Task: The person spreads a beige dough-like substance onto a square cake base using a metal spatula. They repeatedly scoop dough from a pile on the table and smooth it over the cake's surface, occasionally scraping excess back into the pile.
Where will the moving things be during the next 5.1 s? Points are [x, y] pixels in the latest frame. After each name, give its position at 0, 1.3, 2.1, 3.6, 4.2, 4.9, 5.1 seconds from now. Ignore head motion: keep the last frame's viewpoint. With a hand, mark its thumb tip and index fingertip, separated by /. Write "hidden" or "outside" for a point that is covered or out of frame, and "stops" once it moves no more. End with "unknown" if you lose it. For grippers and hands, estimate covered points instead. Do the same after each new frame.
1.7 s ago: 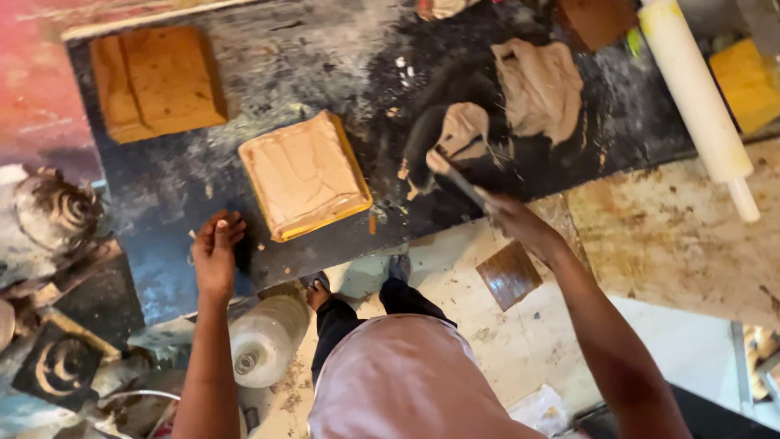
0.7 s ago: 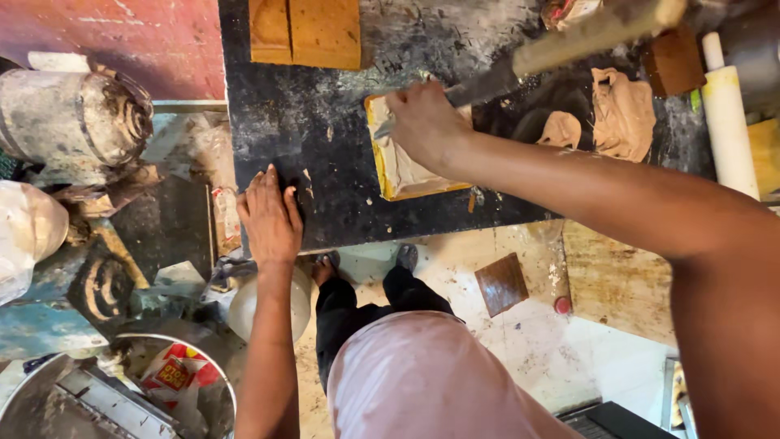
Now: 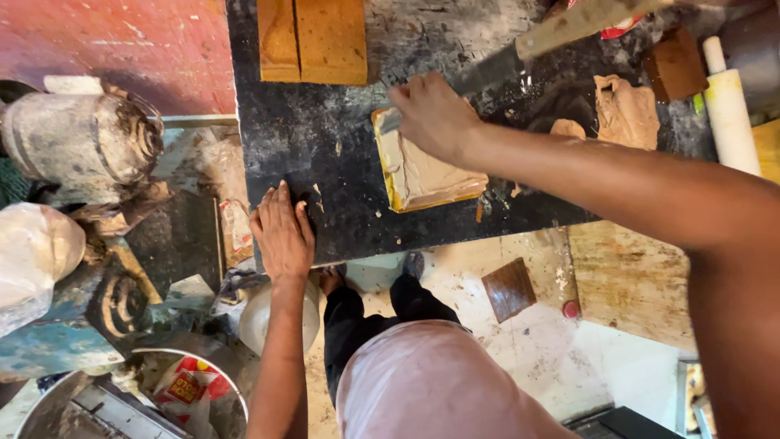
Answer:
long metal spatula with wooden handle: [506, 61] [589, 189] [596, 157] [560, 135] [596, 186] [634, 195] [562, 145]
left hand: [302, 204]/[282, 183] [305, 205]/[281, 189] [301, 198]/[278, 181] [313, 192]/[290, 174] [290, 192]/[263, 179] stops
right hand: [429, 129]/[430, 122] [580, 200]/[582, 188] [465, 198]/[467, 200] [452, 181]/[453, 175] [588, 193]/[594, 176] [506, 214]/[485, 203] [447, 196]/[452, 199]

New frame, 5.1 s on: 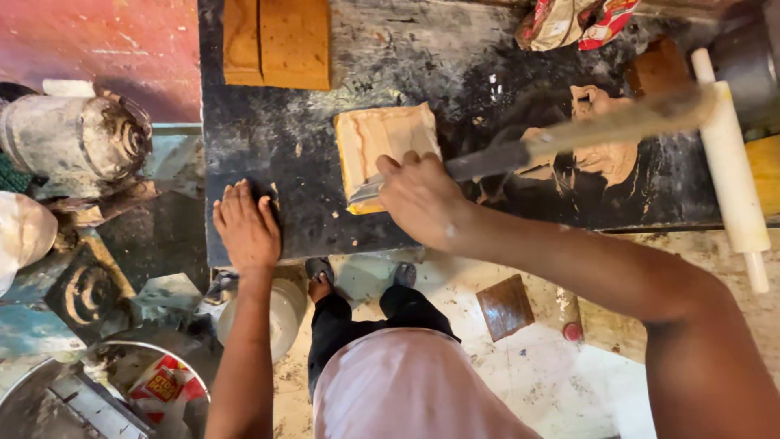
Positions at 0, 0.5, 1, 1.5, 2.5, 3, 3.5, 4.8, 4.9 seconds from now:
long metal spatula with wooden handle: [518, 152] [473, 167] [475, 143] [468, 69] [552, 190] [536, 213] [450, 121] [454, 57] [448, 67]
left hand: [265, 198]/[243, 181] [264, 195]/[244, 177] [264, 195]/[244, 178] [267, 195]/[247, 177] [286, 186]/[271, 170] [343, 218]/[323, 182] [343, 208]/[325, 180] stops
right hand: [407, 201]/[414, 204] [387, 207]/[392, 200] [383, 193]/[391, 189] [376, 124]/[381, 121] [547, 192]/[546, 174] [498, 214]/[482, 201] [371, 173]/[377, 168] [368, 119]/[376, 116] [364, 124]/[369, 119]

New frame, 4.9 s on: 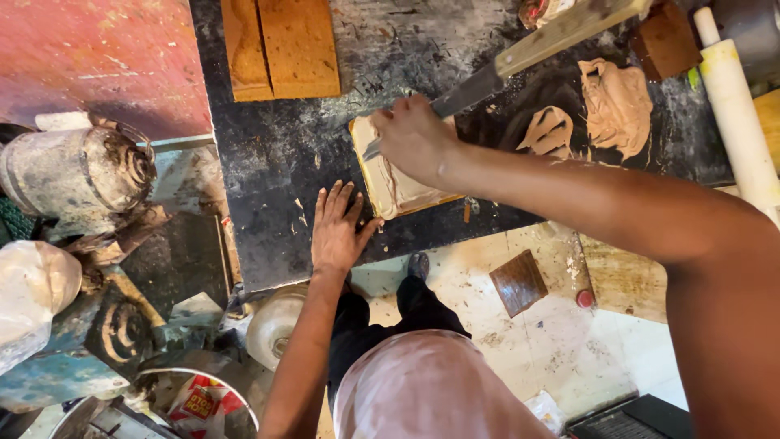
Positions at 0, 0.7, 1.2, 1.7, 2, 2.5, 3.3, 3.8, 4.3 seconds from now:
long metal spatula with wooden handle: [487, 80] [499, 105] [482, 129] [608, 118] [592, 201] [603, 275] [598, 220] [553, 239] [607, 249]
left hand: [381, 221]/[358, 194] [330, 233]/[328, 202] [355, 284]/[343, 260] [344, 272]/[335, 263] [335, 192]/[331, 206] [331, 128]/[325, 138] [348, 238]/[341, 255] [524, 237]/[502, 234] [483, 264]/[472, 247]
right hand: [403, 144]/[408, 138] [433, 205]/[438, 197] [463, 215]/[468, 201] [552, 193]/[552, 192] [598, 210]/[585, 189] [596, 297]/[597, 295] [596, 236]/[598, 219] [558, 260]/[556, 247] [599, 249]/[593, 225]

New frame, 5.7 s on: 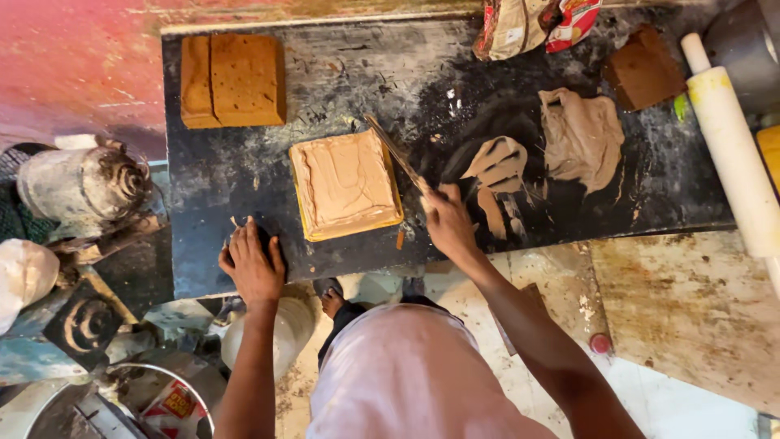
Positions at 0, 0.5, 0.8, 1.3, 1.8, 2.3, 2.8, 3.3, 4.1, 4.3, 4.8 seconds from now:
long metal spatula with wooden handle: [429, 195] [417, 192] [402, 222] [504, 153] [467, 233] [446, 173] [394, 136] [449, 221] [423, 211] [419, 217] [395, 237]
square frosted cake on gold board: [345, 184] [345, 184] [345, 184] [345, 184] [345, 184] [345, 184] [345, 184] [349, 205] [348, 194] stops
left hand: [272, 238]/[245, 219] [271, 241]/[250, 221] [269, 238]/[246, 218] [454, 248]/[459, 244] [413, 274]/[414, 276] [426, 250]/[433, 251] [295, 279]/[324, 260] [247, 189]/[276, 193] [259, 235]/[240, 214] [259, 234]/[239, 213] [278, 256]/[276, 241]
right hand: [431, 211]/[426, 193] [421, 210]/[413, 193] [406, 236]/[397, 222] [492, 180]/[483, 173] [628, 168]/[638, 156] [443, 201]/[431, 197] [386, 138]/[381, 142] [448, 219]/[440, 224] [426, 231]/[421, 202] [422, 238]/[418, 210] [410, 262]/[401, 239]

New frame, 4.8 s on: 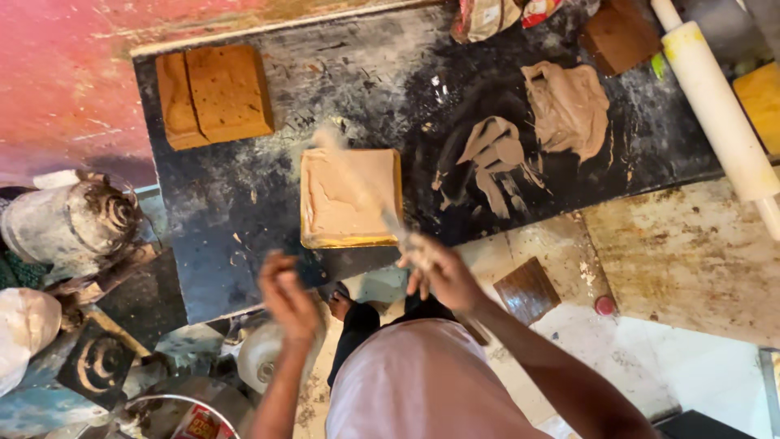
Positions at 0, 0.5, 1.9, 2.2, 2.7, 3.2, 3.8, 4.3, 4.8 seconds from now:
long metal spatula with wooden handle: [400, 234] [480, 176] [427, 177] [440, 198] [427, 209] [397, 235] [443, 163] [455, 223] [442, 172]
left hand: [286, 270]/[281, 255] [412, 262]/[413, 262] [249, 251]/[282, 237] [239, 230]/[268, 225] [238, 226]/[269, 223] [242, 227]/[272, 222] [418, 265]/[419, 260] [392, 289]/[392, 292] [437, 264]/[434, 261]
right hand: [418, 257]/[406, 236] [504, 157]/[498, 146] [427, 182]/[417, 185] [445, 217]/[442, 197] [434, 235]/[426, 209] [405, 259]/[395, 236] [439, 194]/[430, 191] [600, 117]/[602, 122] [449, 198]/[438, 200]

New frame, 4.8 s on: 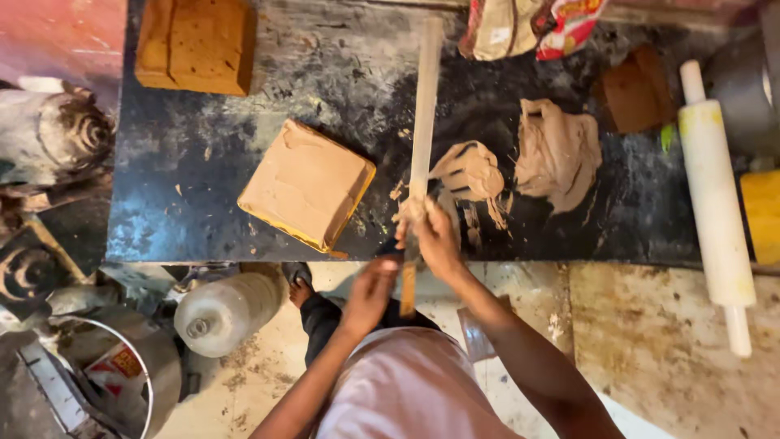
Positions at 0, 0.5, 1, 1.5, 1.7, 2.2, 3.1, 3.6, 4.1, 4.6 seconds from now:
long metal spatula with wooden handle: [419, 183] [406, 167] [394, 199] [388, 210] [371, 217] [360, 197] [407, 236] [447, 178] [422, 210] [399, 229]
square frosted cake on gold board: [306, 185] [319, 191] [310, 185] [309, 182] [309, 182] [309, 182] [309, 182] [309, 182] [320, 190] [329, 187]
left hand: [388, 272]/[389, 268] [226, 206]/[260, 203] [210, 188]/[248, 196] [212, 183]/[251, 192] [212, 181]/[252, 189] [258, 221]/[266, 211] [336, 282]/[340, 277] [398, 272]/[400, 268] [223, 213]/[245, 216] [253, 206]/[273, 218]
right hand: [414, 210]/[405, 209] [404, 171]/[398, 172] [394, 222]/[393, 197] [392, 235]/[389, 211] [376, 245]/[374, 214] [362, 235]/[359, 232] [554, 172]/[567, 160] [417, 208]/[417, 198] [413, 224]/[414, 206] [391, 216]/[392, 217]

